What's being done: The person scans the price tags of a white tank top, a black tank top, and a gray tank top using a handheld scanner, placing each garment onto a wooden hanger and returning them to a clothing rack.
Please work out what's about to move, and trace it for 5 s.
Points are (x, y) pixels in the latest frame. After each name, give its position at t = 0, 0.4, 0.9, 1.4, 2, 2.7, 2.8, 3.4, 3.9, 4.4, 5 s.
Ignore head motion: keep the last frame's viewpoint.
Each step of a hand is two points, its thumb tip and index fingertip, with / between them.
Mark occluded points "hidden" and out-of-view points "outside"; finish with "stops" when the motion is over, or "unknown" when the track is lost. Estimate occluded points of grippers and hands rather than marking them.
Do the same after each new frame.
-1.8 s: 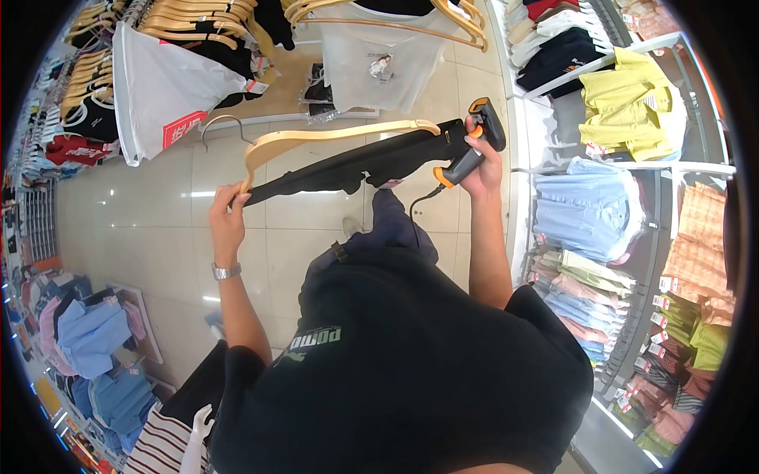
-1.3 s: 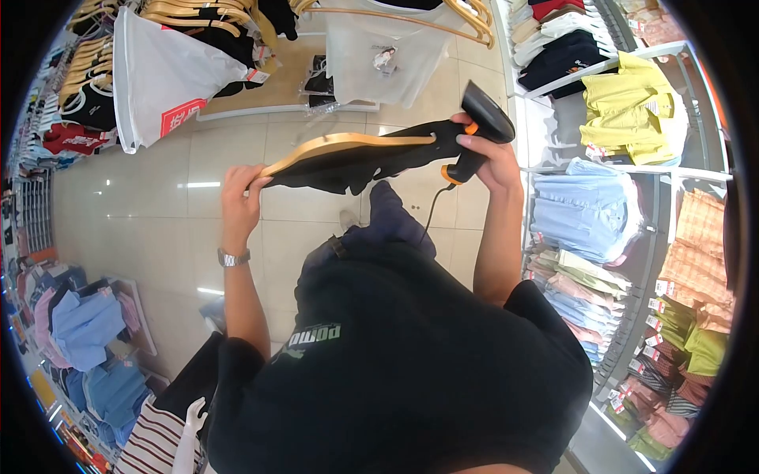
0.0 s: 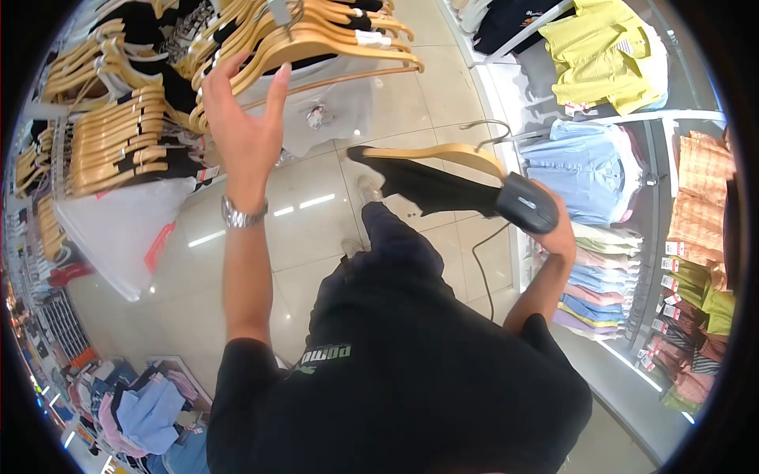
black and orange barcode scanner: (525, 205) (602, 194) (532, 85) (458, 30) (374, 34) (422, 13) (434, 12) outside (383, 18) (385, 7) (381, 11)
black tank top: (433, 188) (506, 164) (433, 113) (372, 93) (334, 99) (368, 88) (387, 90) (391, 81) (324, 100) (318, 94) (313, 108)
wooden hanger: (457, 154) (541, 130) (444, 63) (361, 31) (298, 54) (334, 41) (346, 41) (364, 24) (311, 60) (317, 50) (306, 40)
wooden hangers with crossbar: (306, 50) (282, 85) (288, 121) (297, 121) (313, 118) (344, 91) (346, 90) (351, 84) (338, 90) (340, 87) (337, 81)
left hand: (285, 70)/(248, 53) (297, 39)/(273, 48) (300, 52)/(296, 40) (296, 54)/(296, 22) (312, 48)/(297, 48) (289, 99)/(271, 102) (288, 103)/(271, 105) (293, 101)/(276, 101) (286, 105)/(271, 84) (263, 120)/(262, 86) (257, 130)/(254, 99)
right hand: (518, 221)/(521, 189) (593, 210)/(602, 174) (536, 102)/(526, 78) (470, 49)/(458, 23) (384, 55)/(361, 30) (427, 40)/(411, 16) (441, 38)/(426, 9) (459, 21)/outside (393, 45)/(377, 28) (392, 37)/(369, 16) (380, 38)/(370, 21)

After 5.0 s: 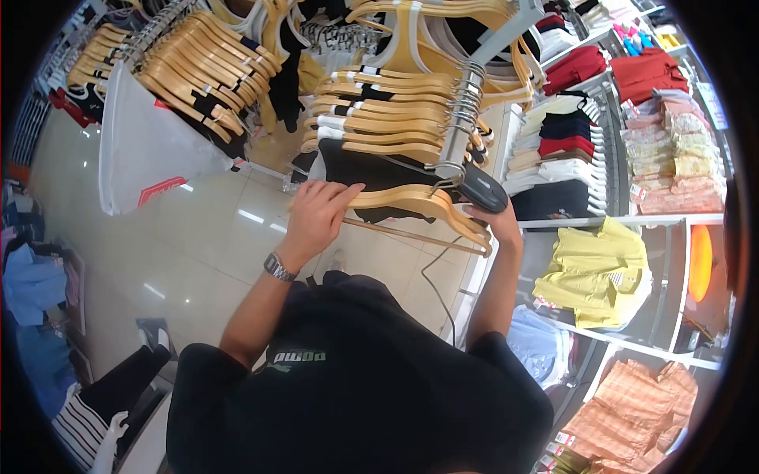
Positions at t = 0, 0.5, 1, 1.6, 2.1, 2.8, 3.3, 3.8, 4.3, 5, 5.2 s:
black and orange barcode scanner: (483, 190) (521, 228) (261, 268) (176, 262) hidden hidden hidden hidden (109, 230) (131, 277) (147, 302)
wooden hangers with crossbar: (406, 199) (404, 171) stops
gray tank top: hidden hidden hidden hidden hidden (180, 139) (55, 188) (80, 213) (82, 257) (129, 286) (142, 305)
left hand: (341, 207)/(361, 185) (279, 216)/(280, 190) (187, 242)/(188, 229) (112, 265)/(110, 257) (149, 160)/(159, 141) (170, 148)/(178, 132) (52, 160)/(58, 164) (60, 221)/(69, 203) (81, 260)/(86, 242) (136, 305)/(142, 296) (149, 324)/(157, 313)
right hand: (466, 208)/(470, 188) (507, 242)/(512, 236) (263, 298)/(266, 278) (185, 267)/(185, 259) (178, 206)/(175, 196) (193, 195)/(193, 186) (195, 191)/(196, 182) (173, 213)/(172, 204) (106, 246)/(109, 236) (124, 292)/(132, 277) (138, 311)/(145, 301)

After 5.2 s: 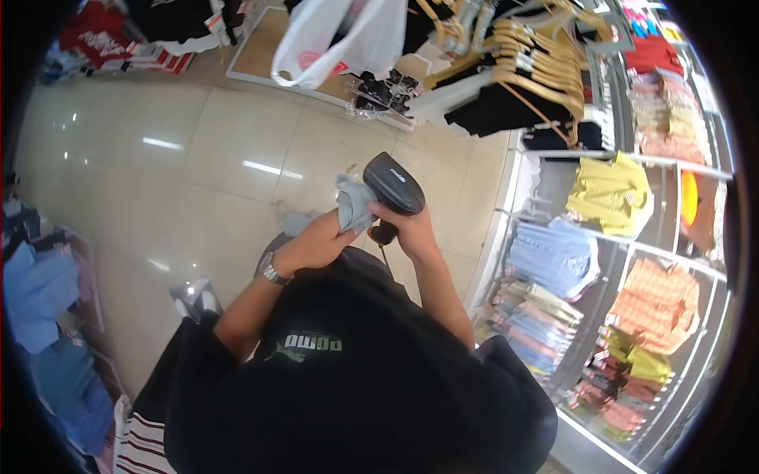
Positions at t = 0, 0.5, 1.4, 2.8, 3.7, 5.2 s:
black and orange barcode scanner: (393, 188) (465, 249) (475, 239) (466, 220) (534, 251) (489, 291)
gray tank top: (353, 204) (426, 249) (455, 258) (439, 234) (465, 231) (454, 258)
left hand: (357, 232)/(367, 214) (417, 232)/(420, 232) (489, 248)/(493, 230) (492, 208)/(493, 185) (458, 131)/(461, 120) (505, 223)/(488, 213)
right hand: (372, 206)/(377, 191) (449, 261)/(455, 243) (460, 253)/(463, 243) (455, 216)/(456, 210) (553, 238)/(559, 229) (496, 271)/(495, 258)

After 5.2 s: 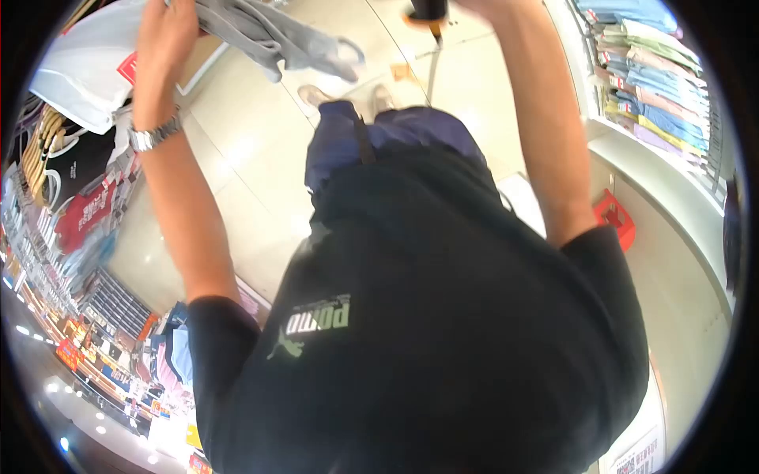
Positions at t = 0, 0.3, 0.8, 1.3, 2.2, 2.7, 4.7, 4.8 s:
black and orange barcode scanner: (428, 9) (403, 23) outside outside hidden hidden outside outside
gray tank top: (275, 38) (284, 18) outside (257, 20) outside outside (351, 15) (353, 63)
right hand: outside (387, 40)/(378, 32) (365, 3)/(355, 3) outside unknown

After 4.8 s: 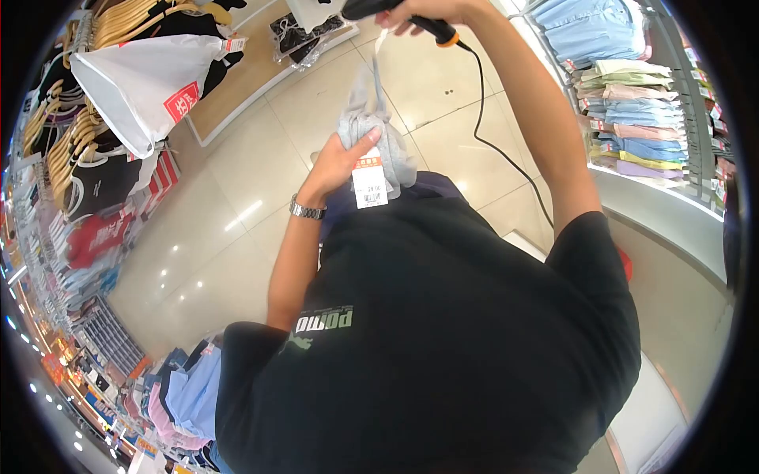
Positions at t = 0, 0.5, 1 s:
black and orange barcode scanner: (397, 11) (412, 126) (372, 158)
gray tank top: (372, 133) (319, 121) (305, 111)
left hand: (377, 129)/(382, 133) (301, 104)/(313, 107) (280, 103)/(291, 98)
right hand: (389, 25)/(384, 22) (408, 151)/(414, 147) (375, 184)/(378, 175)

